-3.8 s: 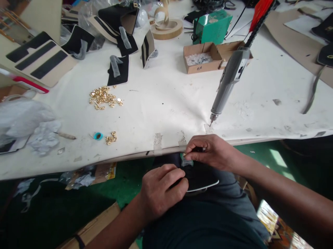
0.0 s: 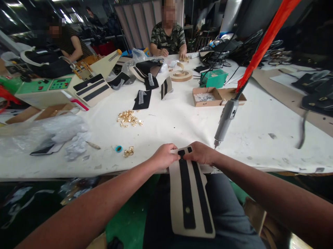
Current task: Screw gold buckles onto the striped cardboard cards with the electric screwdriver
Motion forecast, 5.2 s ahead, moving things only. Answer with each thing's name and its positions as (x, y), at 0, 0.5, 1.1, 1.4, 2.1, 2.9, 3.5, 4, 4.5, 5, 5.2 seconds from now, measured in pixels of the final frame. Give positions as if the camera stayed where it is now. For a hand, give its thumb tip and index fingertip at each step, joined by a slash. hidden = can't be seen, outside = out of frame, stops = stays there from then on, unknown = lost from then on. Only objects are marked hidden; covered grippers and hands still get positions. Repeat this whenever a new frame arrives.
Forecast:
small gold screw cap: hidden hidden hidden hidden (213, 156) hidden hidden hidden hidden (179, 159) (181, 158)
left hand: (179, 157)/(179, 155) (179, 157)/(179, 155) (179, 158)/(180, 150) (184, 162)/(183, 157) stops
right hand: (186, 158)/(188, 159) (187, 158)/(191, 159) (186, 157)/(190, 159) (186, 157)/(189, 159) (222, 163)/(222, 164) (212, 161)/(212, 161) (212, 162)/(211, 162) (185, 157)/(184, 160) (182, 158)/(181, 160) (181, 155)/(182, 155) (192, 151)/(194, 149)

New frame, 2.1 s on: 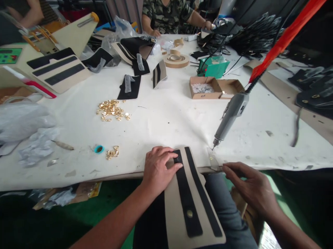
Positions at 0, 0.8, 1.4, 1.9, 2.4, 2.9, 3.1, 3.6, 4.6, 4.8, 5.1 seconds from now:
grey electric screwdriver: (231, 118) (231, 118) (231, 118) (231, 118) (231, 118) (231, 118) (231, 118) (229, 118) (195, 132) (195, 132) (192, 133)
small gold screw cap: (211, 158) hidden hidden hidden hidden (172, 164) (175, 161) (176, 161) hidden hidden hidden
right hand: (222, 167)/(221, 167) (210, 163)/(209, 162) (210, 165)/(207, 164) (181, 161)/(179, 165) (176, 161)/(176, 164) (176, 158)/(177, 158) (189, 154)/(191, 152) (215, 117)/(218, 120) (167, 140)/(178, 149) (166, 144)/(175, 150) (164, 148)/(173, 154)

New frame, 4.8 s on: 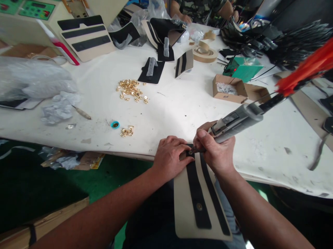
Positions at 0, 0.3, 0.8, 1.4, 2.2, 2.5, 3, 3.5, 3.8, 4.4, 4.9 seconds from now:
beige and black striped card: (200, 196) (200, 196) (203, 197) (203, 195) (203, 197) (200, 193) (196, 186) (204, 198) (201, 197) (220, 200) (220, 209)
grey electric screwdriver: (229, 127) (226, 126) (231, 127) (236, 128) (229, 127) (228, 132) (258, 138) (263, 133) stops
gold buckle: hidden hidden hidden hidden hidden hidden hidden hidden (203, 171) (220, 181) (223, 183)
small gold screw cap: hidden hidden hidden hidden hidden hidden (191, 153) (201, 158) hidden hidden hidden
left hand: (192, 159)/(191, 151) (193, 159)/(190, 150) (193, 156)/(193, 149) (195, 156)/(194, 149) (195, 157)/(192, 150) (194, 158)/(193, 150) (189, 156)/(188, 149) (197, 163)/(191, 150) (200, 176)/(192, 166) (230, 193)/(217, 177) (227, 187)/(219, 175)
right hand: (197, 131)/(201, 140) (193, 135)/(199, 143) (195, 140)/(203, 141) (198, 140)/(210, 143) (193, 141)/(204, 142) (196, 141)/(204, 145) (255, 132)/(245, 132) (211, 203)/(201, 193) outside/(188, 230) (221, 188)/(225, 191) (221, 190)/(231, 193)

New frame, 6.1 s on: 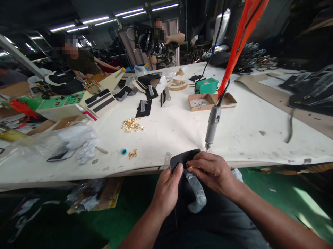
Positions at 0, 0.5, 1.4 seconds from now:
beige and black striped card: (188, 185) (188, 184) (184, 162)
gold buckle: (189, 168) (185, 162) (177, 138)
left hand: (182, 164)/(190, 164) (179, 159)/(184, 158) (180, 163)/(181, 166)
right hand: (191, 169)/(186, 166) (195, 168)/(194, 155) (201, 178)/(204, 176)

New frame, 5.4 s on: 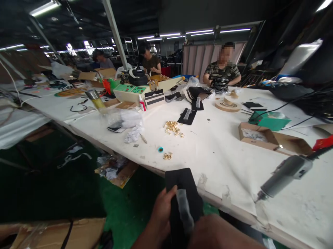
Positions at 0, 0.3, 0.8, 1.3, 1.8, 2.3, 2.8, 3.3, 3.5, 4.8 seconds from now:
beige and black striped card: (183, 204) (172, 208) (170, 202) (188, 204) (212, 206) (215, 205) (218, 202) (240, 237) (244, 240) (236, 226)
gold buckle: hidden hidden hidden (186, 154) (215, 192) (218, 193) hidden hidden hidden hidden
left hand: (179, 183)/(180, 184) (168, 189)/(169, 185) (165, 188)/(167, 186) unknown
right hand: (183, 246)/outside (175, 156)/(175, 156) (171, 154)/(172, 154) (186, 152)/(187, 158) (218, 195)/(218, 201) (221, 199)/(219, 203) (221, 232)/(219, 199) (243, 206)/(230, 200) (250, 205)/(237, 202) (243, 194)/(246, 200)

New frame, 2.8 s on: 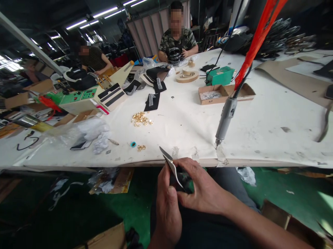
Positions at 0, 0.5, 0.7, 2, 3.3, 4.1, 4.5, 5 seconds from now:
beige and black striped card: (173, 169) (195, 186) (200, 185) (202, 177) (199, 168) (199, 162) (198, 167) (200, 179)
left hand: (170, 186)/(169, 165) (180, 161)/(177, 156) (189, 155)/(178, 143) (196, 153)/(196, 145) (196, 152)/(199, 148) (194, 154)/(198, 149) (195, 156)/(198, 150) (199, 155)/(200, 151)
right hand: (179, 190)/(170, 167) (192, 162)/(186, 162) (198, 159)/(194, 161) (203, 151)/(206, 154) (224, 147)/(224, 153) (203, 110)/(202, 112) (204, 108)/(205, 111) unknown

